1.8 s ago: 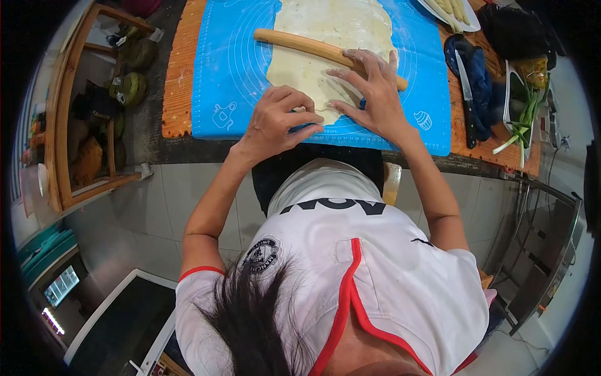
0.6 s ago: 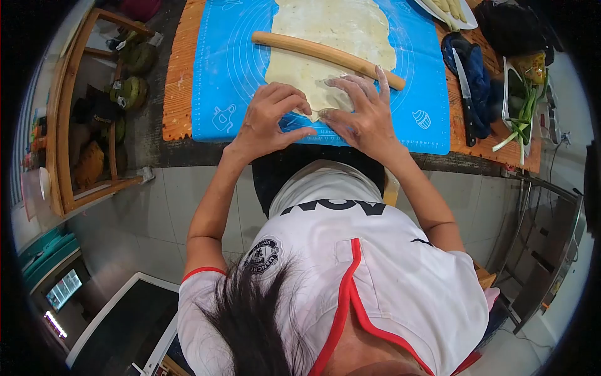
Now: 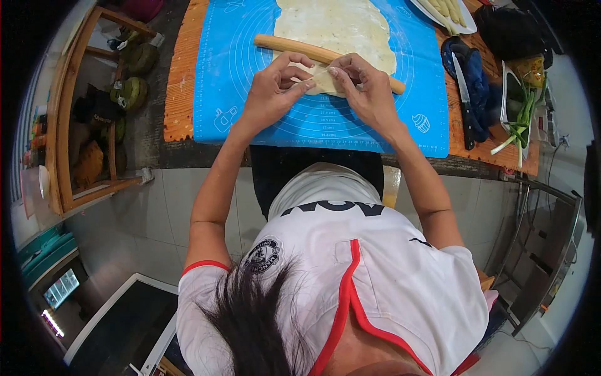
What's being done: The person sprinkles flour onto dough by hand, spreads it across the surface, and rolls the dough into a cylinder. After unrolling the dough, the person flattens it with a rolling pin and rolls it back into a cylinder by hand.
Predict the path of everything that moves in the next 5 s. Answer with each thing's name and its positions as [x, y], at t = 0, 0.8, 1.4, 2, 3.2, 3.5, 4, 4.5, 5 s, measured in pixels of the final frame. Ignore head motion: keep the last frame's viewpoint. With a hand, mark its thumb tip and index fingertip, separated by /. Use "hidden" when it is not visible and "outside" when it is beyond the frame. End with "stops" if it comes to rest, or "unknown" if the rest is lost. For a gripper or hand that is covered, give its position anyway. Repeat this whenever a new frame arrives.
wooden rolling pin: [332, 57] [329, 58] [313, 95] [313, 117] [320, 130] [334, 88] [346, 111] [342, 131] [350, 89]
pale dough sheet with herb flecks: [333, 36] [331, 56] stops
left hand: [311, 86]/[309, 67] [329, 140]/[345, 125] [282, 53]/[292, 29] [288, 98]/[305, 71] [306, 124]/[317, 96] [309, 76]/[315, 47] [326, 102]/[332, 72] [335, 147]/[344, 109] [329, 76]/[333, 48]
right hand: [330, 73]/[332, 68] [361, 78]/[359, 60] [353, 98]/[348, 76] [350, 132]/[349, 98] [361, 149]/[353, 127] [376, 94]/[361, 76] [384, 122]/[380, 95] [380, 139]/[377, 119] [387, 100]/[384, 77]

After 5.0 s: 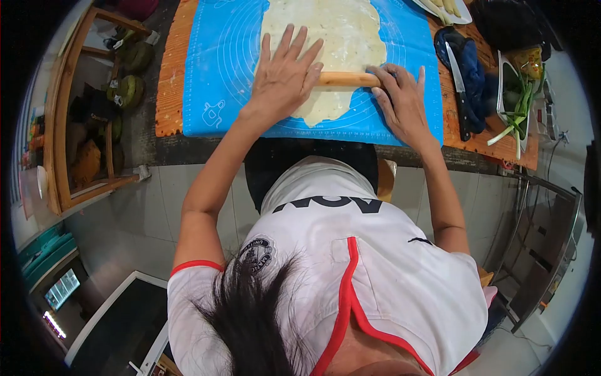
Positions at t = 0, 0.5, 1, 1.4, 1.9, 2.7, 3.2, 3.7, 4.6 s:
wooden rolling pin: [338, 79] [340, 117] [315, 104] [310, 123] [305, 82] [292, 116] [301, 105] [303, 113] [419, 38]
left hand: [316, 66]/[320, 39] [319, 151]/[327, 112] [299, 136]/[294, 98] [282, 147]/[291, 126] [297, 42]/[306, 21] [274, 107]/[280, 74] [282, 103]/[287, 73] [289, 121]/[288, 83] outside
right hand: [377, 89]/[373, 66] [381, 156]/[386, 126] [355, 107]/[338, 89] [353, 136]/[339, 121] [337, 97]/[340, 62] [341, 132]/[328, 109] [346, 138]/[333, 108] [356, 136]/[342, 112] [445, 82]/[457, 62]

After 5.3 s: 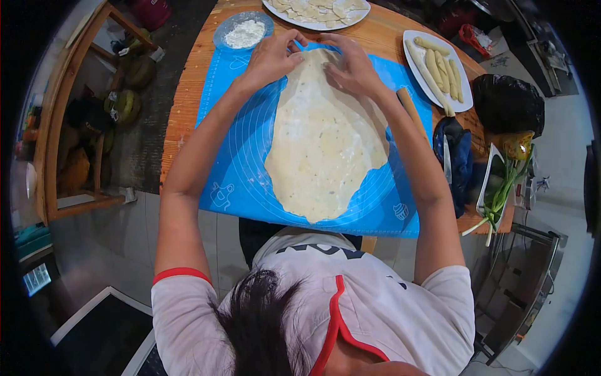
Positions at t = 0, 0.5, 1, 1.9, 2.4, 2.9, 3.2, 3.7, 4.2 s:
wooden rolling pin: [420, 127] [420, 127] [420, 127] [420, 127] [420, 127] [420, 127] [426, 146] outside outside
left hand: [303, 58]/[302, 46] [319, 58]/[319, 40] [339, 77]/[326, 64] [307, 45]/[301, 40] [306, 57]/[301, 39] [264, 183]/[256, 175] [298, 200]/[297, 198] [316, 193]/[309, 193] [341, 191]/[327, 187]
right hand: [324, 65]/[323, 41] [336, 57]/[329, 49] [358, 70]/[354, 56] [355, 39]/[357, 36] [351, 54]/[359, 39] [394, 205]/[371, 209] [427, 178]/[440, 166] outside outside

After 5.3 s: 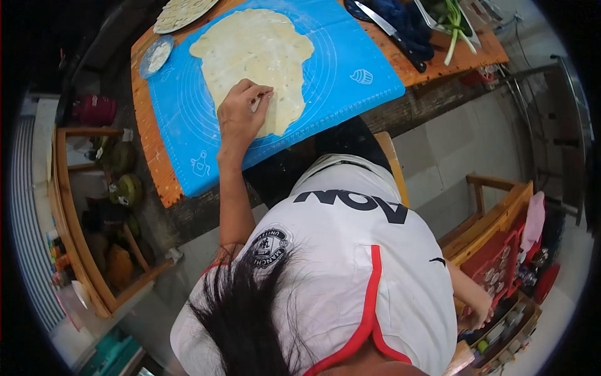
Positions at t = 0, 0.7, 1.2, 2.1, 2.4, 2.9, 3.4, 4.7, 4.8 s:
pale dough sheet with herb flecks: [255, 66] [255, 66] [256, 69] [263, 74] [266, 78] [266, 79] [265, 78] stops
left hand: [268, 95]/[267, 91] [245, 101]/[232, 110] [198, 48]/[192, 47] [204, 35]/[202, 31] [206, 33]/[209, 21] [211, 27]/[215, 17] [215, 34]/[212, 28] [209, 38]/[209, 31] [208, 32]/[207, 27]
right hand: [508, 292]/[506, 291] [540, 150]/[535, 142] [244, 6]/[250, 2] [231, 14]/[231, 9] [237, 19]/[230, 13] [236, 14]/[233, 12] [232, 19]/[233, 15] [237, 18]/[232, 16] [231, 15]/[226, 13]

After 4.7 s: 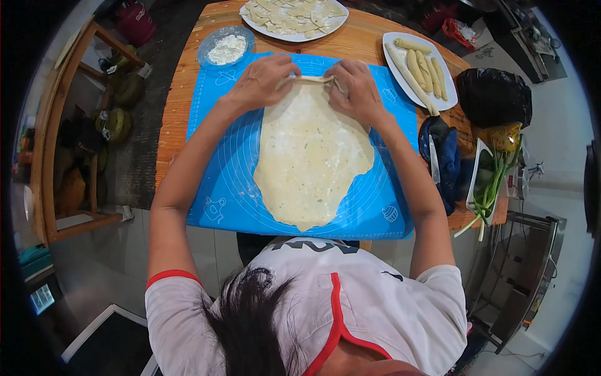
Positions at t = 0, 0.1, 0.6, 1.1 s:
right hand: [333, 84]/[329, 77] [330, 75]/[326, 67] [323, 82]/[326, 74] [324, 92]/[324, 83]

